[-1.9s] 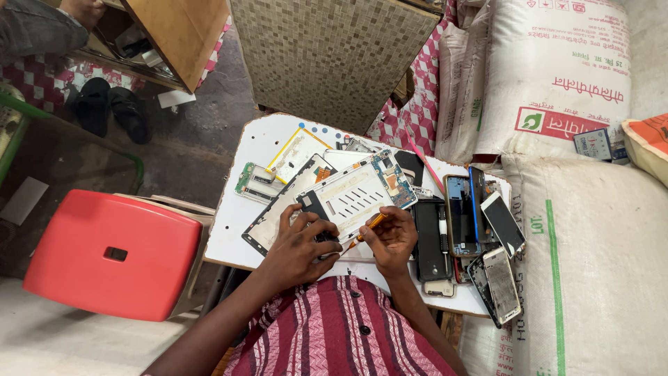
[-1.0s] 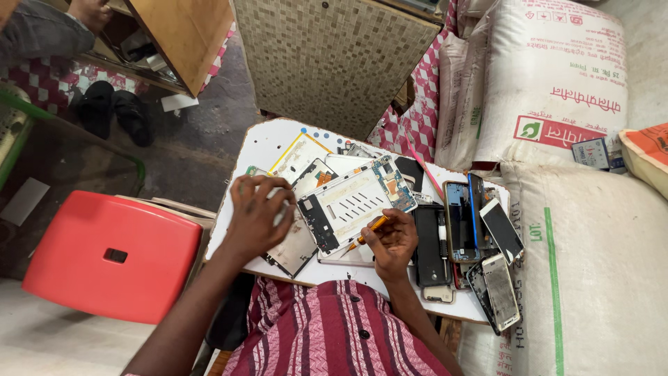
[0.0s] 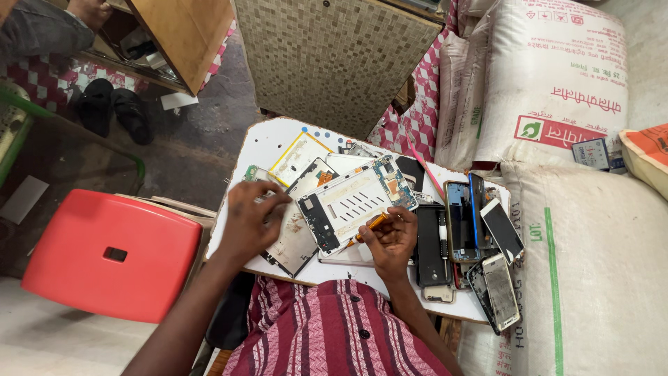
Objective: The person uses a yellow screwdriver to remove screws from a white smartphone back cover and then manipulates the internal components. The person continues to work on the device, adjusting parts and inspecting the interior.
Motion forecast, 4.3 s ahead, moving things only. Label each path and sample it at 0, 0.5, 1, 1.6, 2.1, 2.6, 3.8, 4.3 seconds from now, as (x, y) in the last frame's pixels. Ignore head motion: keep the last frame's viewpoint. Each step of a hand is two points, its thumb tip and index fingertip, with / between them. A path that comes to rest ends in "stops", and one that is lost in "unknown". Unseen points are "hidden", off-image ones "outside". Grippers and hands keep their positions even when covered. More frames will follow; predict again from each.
yellow screwdriver: (368, 227) (367, 227) (354, 231) (351, 229) (339, 238) (339, 239) (335, 234) (339, 233)
left hand: (285, 212)/(288, 202) (324, 260)/(328, 236) (323, 260)/(326, 229) stops
right hand: (365, 229)/(388, 210) (360, 232)/(382, 217) (345, 239)/(366, 225) (342, 239)/(363, 224) (329, 246)/(347, 234) (329, 246)/(339, 235) (331, 246)/(343, 231) (332, 243)/(347, 229)

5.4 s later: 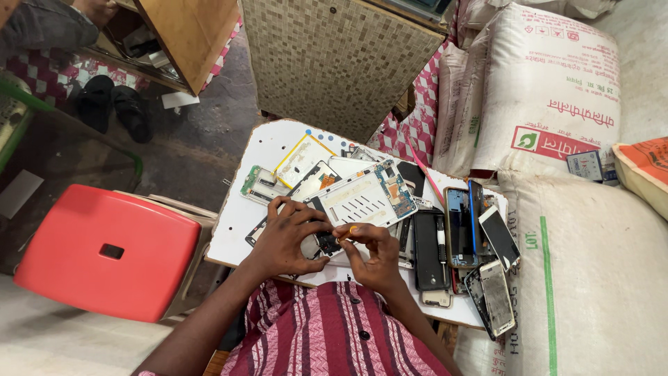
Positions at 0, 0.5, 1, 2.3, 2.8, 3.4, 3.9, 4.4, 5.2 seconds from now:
yellow screwdriver: (344, 235) (343, 232) (347, 228) (351, 227) (356, 222) (361, 223) (366, 221) stops
left hand: (324, 263)/(327, 229) (324, 263)/(329, 229) (327, 264)/(328, 230) (328, 260)/(328, 236) (329, 261)/(328, 238) (328, 253)/(327, 239) (329, 252)/(328, 242) (333, 247)/(330, 237) (268, 191)/(265, 185)
right hand: (340, 242)/(354, 228) (333, 248)/(352, 230) (340, 241)/(355, 225) (342, 240)/(364, 223) (349, 232)/(374, 212) (353, 230)/(380, 211) (357, 228)/(387, 209) (359, 227)/(388, 206) (359, 226)/(388, 204)

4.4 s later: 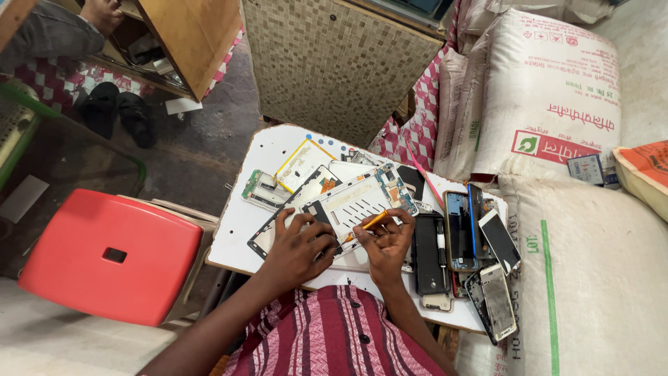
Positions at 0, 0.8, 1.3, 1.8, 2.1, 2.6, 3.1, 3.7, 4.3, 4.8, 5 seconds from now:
yellow screwdriver: (368, 225) (368, 223) (369, 219) (361, 230) (358, 228) (348, 233) (337, 243) (335, 244) (337, 245) (339, 240) (337, 239)
opened white tablet frame with circuit board: (359, 210) (359, 210) (359, 210) (363, 210) (361, 206) (362, 207) (360, 207) (363, 208) (364, 211) (364, 207) (367, 224)
left hand: (333, 252)/(330, 243) (267, 197)/(264, 191) (301, 229)/(307, 210) (325, 262)/(328, 225) (329, 264)/(326, 225) (331, 263)/(326, 226) (331, 260)/(326, 227) (332, 259)/(326, 226) (331, 259)/(327, 226) (331, 261)/(325, 225) (336, 272)/(330, 244)
right hand: (358, 232)/(387, 211) (358, 231)/(387, 208) (358, 228)/(386, 207) (349, 239)/(373, 218) (347, 240)/(371, 220) (338, 244)/(359, 225) (324, 255)/(342, 239) (330, 251)/(340, 241) (332, 251)/(342, 239) (339, 246)/(348, 232) (331, 268)/(339, 251)

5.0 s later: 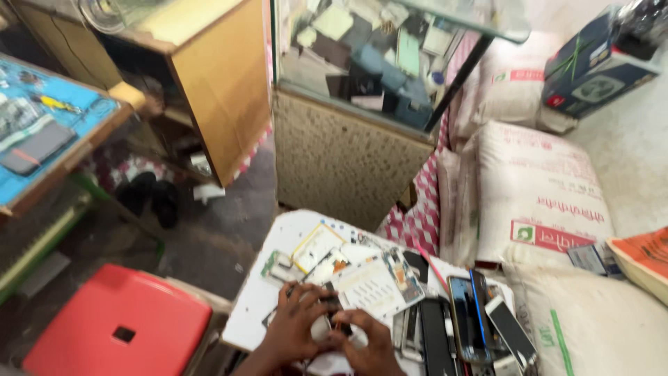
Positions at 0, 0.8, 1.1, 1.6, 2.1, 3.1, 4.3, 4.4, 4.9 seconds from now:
opened white tablet frame with circuit board: (371, 289) (362, 283) (363, 269) stops
left hand: (338, 339)/(333, 308) (336, 338)/(331, 298) (334, 321)/(329, 284) stops
right hand: (333, 334)/(343, 316) (333, 319)/(341, 303) (336, 306)/(341, 291) (339, 306)/(346, 292) (335, 310)/(346, 293) (332, 313)/(341, 296) (332, 312)/(337, 299) stops

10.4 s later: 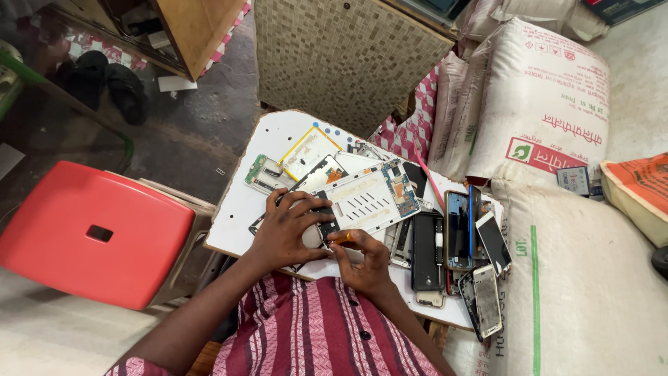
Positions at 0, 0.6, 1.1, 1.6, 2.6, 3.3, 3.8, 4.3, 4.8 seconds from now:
yellow screwdriver: (342, 239) (362, 225) (356, 221) (352, 223) (341, 227) (333, 226) (334, 224) (343, 222) (342, 223)
right hand: (334, 247)/(354, 230) (351, 236)/(381, 213) (345, 232)/(374, 210) (343, 233)/(368, 212) (331, 238)/(350, 224) (331, 239)/(341, 228) (334, 234)/(340, 221) (338, 231)/(353, 218) (336, 233)/(353, 219)

